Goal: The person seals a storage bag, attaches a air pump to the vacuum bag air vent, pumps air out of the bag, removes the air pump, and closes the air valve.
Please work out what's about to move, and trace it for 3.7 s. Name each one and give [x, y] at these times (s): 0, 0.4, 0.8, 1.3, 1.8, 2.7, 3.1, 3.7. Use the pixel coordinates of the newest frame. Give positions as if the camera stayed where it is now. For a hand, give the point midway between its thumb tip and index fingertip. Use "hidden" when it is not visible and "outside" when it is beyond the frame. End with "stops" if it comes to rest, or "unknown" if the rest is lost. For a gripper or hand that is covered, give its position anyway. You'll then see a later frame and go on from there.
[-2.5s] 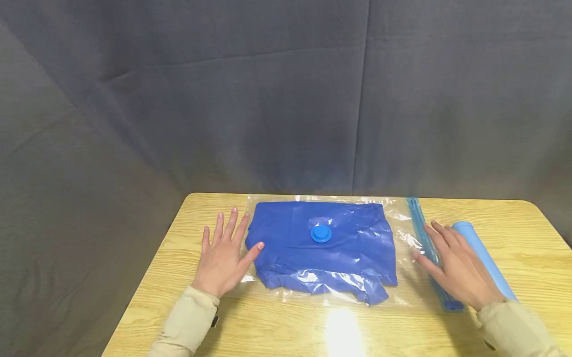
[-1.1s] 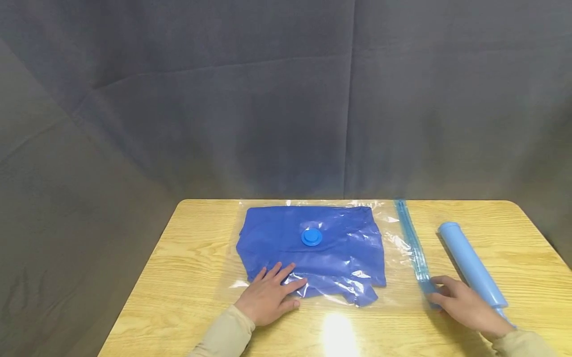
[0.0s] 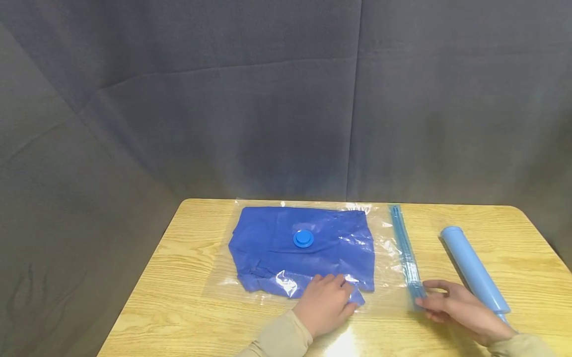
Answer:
left hand: [350, 291] [391, 304] [389, 302] [395, 302] [400, 300] [404, 301] stops
right hand: [414, 285] [413, 279] [414, 282] [414, 301] [418, 298] [420, 293] [417, 292] [412, 285]

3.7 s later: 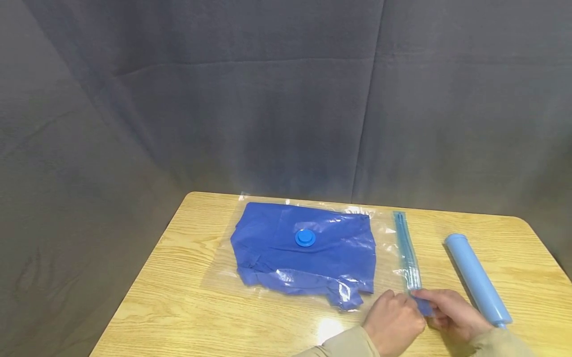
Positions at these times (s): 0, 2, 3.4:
right hand: [411, 292] [399, 272] unknown

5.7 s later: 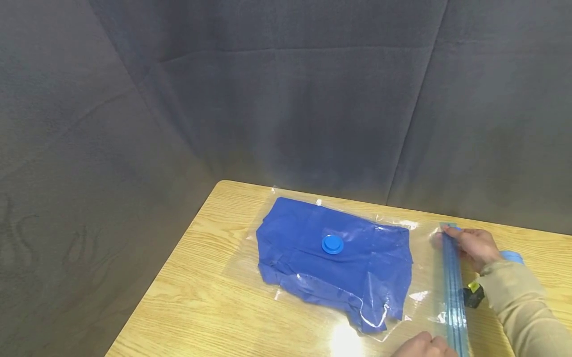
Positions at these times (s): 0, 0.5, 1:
right hand: [433, 227] [434, 228] [438, 239]

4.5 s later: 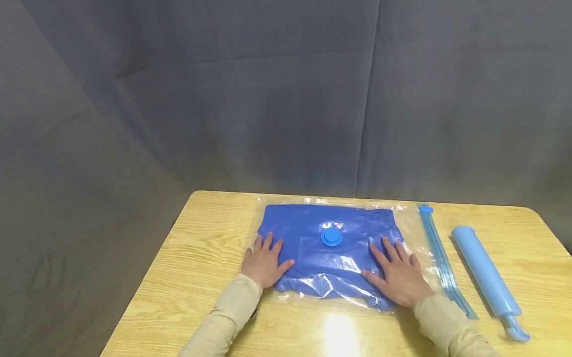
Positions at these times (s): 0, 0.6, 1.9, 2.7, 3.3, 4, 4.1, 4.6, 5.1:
left hand: [288, 246] [318, 219] [329, 230] [330, 234] stops

